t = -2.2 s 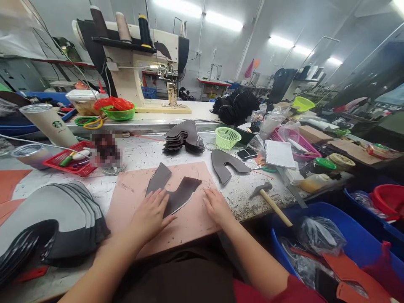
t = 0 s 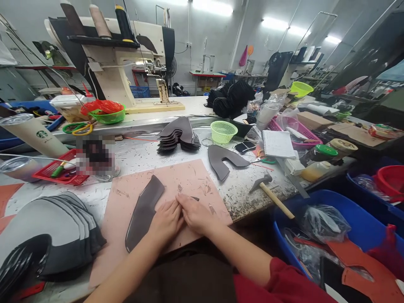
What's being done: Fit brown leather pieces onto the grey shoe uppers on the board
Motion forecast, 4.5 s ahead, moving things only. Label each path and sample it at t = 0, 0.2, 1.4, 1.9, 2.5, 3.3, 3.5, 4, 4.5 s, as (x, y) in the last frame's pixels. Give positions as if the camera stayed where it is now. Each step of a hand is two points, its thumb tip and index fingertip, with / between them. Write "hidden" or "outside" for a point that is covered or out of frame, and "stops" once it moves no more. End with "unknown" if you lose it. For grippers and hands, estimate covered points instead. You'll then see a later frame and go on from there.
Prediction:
brown leather piece on grey shoe upper: (143, 215) (140, 214) (168, 122) (174, 129) stops
grey and black shoe upper: (47, 219) (47, 219) hidden hidden (155, 197) (157, 198) (159, 197) (159, 194) (160, 193)
brown leather piece: (220, 155) (220, 155) (220, 155) (220, 155) (215, 159) (213, 160) (214, 160) (214, 157) (213, 156)
left hand: (184, 214)/(183, 201) (176, 228)/(174, 209) unknown
right hand: (183, 210)/(173, 198) (173, 224)/(173, 201) (178, 126)/(183, 124) (198, 140)/(200, 138) (222, 155)/(221, 152) (223, 156)/(223, 153) (222, 156)/(223, 153) (222, 155)/(224, 153) (220, 152)/(218, 145)

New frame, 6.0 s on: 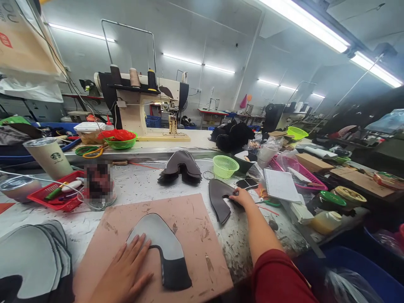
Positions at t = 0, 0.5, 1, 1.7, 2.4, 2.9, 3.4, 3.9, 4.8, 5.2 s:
grey and black shoe upper: (156, 231) (156, 231) (157, 232) outside hidden hidden hidden hidden hidden hidden
brown leather piece: (220, 191) (220, 191) (220, 191) (150, 244) (150, 239) (149, 238) (165, 247) (169, 243) (152, 241) (156, 241)
left hand: (150, 272)/(151, 243) (150, 272)/(151, 242) (150, 272)/(151, 241) (140, 270)/(151, 239) (133, 247)/(141, 236) (132, 247)/(141, 237) (162, 238)/(165, 224) (176, 251)/(165, 221) (156, 230)/(162, 225) (152, 247)/(154, 228)
right hand: (231, 196)/(234, 193) (233, 197)/(234, 195) (232, 195)/(233, 192) (182, 284)/(161, 254) (164, 244)/(155, 235) (163, 245)/(155, 234) (171, 255)/(168, 245) (188, 278)/(186, 281) (159, 257)/(158, 237) (164, 251)/(163, 239)

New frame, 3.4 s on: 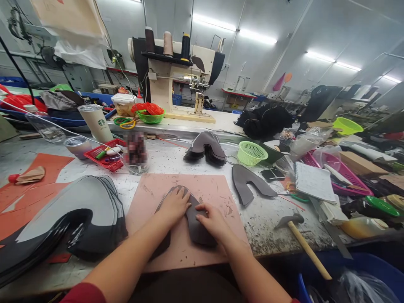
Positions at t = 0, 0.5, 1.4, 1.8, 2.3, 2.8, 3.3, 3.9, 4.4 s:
brown leather piece: (191, 210) (195, 208) (181, 203) (184, 204) (188, 212) (172, 224) (171, 222) stops
left hand: (188, 203)/(190, 192) (200, 215)/(191, 190) (183, 196)/(187, 193) (181, 208)/(181, 194) (186, 236)/(186, 233) (174, 215)/(185, 212) (198, 267)/(195, 231) (202, 273)/(203, 238) (193, 268)/(195, 235)
right hand: (197, 217)/(194, 209) (213, 237)/(210, 239) (188, 216)/(186, 201) (193, 213)/(190, 204) (209, 249)/(202, 243) (191, 287)/(192, 247) (220, 241)/(219, 220) (225, 236)/(225, 227) (195, 258)/(197, 225)

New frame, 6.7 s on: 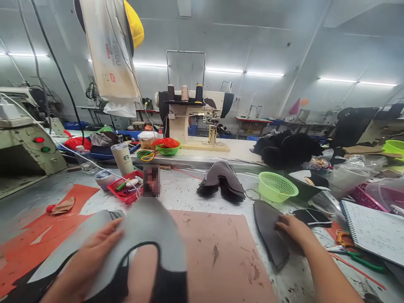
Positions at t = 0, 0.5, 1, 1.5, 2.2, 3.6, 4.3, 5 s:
grey and black shoe upper: (150, 226) (189, 239) (190, 244) (191, 244) (193, 255) hidden hidden hidden
brown leather piece: (268, 218) (270, 220) (270, 221) (270, 221) (264, 225) (189, 267) (197, 270) (215, 274)
left hand: (116, 226)/(123, 217) (190, 299)/(191, 260) outside/(192, 266) outside/(192, 267) outside/(194, 283) (178, 265)/(182, 252) (190, 257)/(194, 253) (213, 271)/(208, 241)
right hand: (278, 223)/(276, 218) (285, 226)/(284, 223) (285, 227)/(285, 227) (285, 228)/(284, 225) (266, 241)/(263, 240) (205, 265)/(198, 254) (206, 265)/(198, 255) outside

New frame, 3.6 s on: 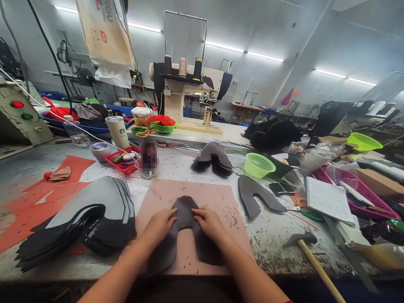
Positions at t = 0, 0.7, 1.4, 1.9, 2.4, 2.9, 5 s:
brown leather piece: (184, 214) (191, 215) (202, 217) (199, 215) (188, 224) (181, 211) (204, 151)
left hand: (174, 217)/(177, 209) (184, 212)/(186, 210) (202, 221)/(199, 202) (197, 229)/(198, 204) (187, 222)/(181, 223) (192, 243)/(199, 227) unknown
right hand: (196, 217)/(190, 210) (196, 216)/(190, 211) (218, 252)/(217, 253) (222, 273)/(203, 256) (239, 239)/(231, 231) (181, 244)/(188, 217) (220, 157)/(218, 159)

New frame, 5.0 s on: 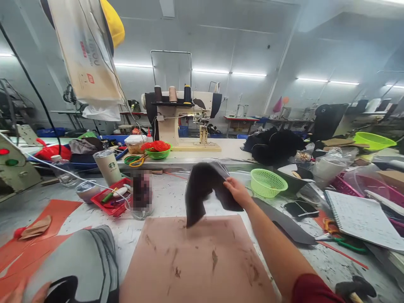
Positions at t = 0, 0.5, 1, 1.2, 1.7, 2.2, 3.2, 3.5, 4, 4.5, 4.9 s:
brown leather piece: (205, 178) (217, 173) stops
grey and black shoe upper: hidden hidden (163, 252) (189, 266) (195, 271) (190, 251) hidden hidden hidden hidden hidden
brown leather piece: (278, 219) (258, 215) (264, 217) (264, 219) (244, 246) outside (188, 275) (188, 276) (212, 284) (215, 283) (206, 279)
right hand: (224, 184)/(222, 185) (251, 190)/(249, 189) (279, 224)/(273, 215) (281, 223)/(275, 218) (257, 256)/(237, 244) (216, 285)/(203, 268) (208, 272)/(196, 260) (207, 270)/(196, 259) outside outside outside

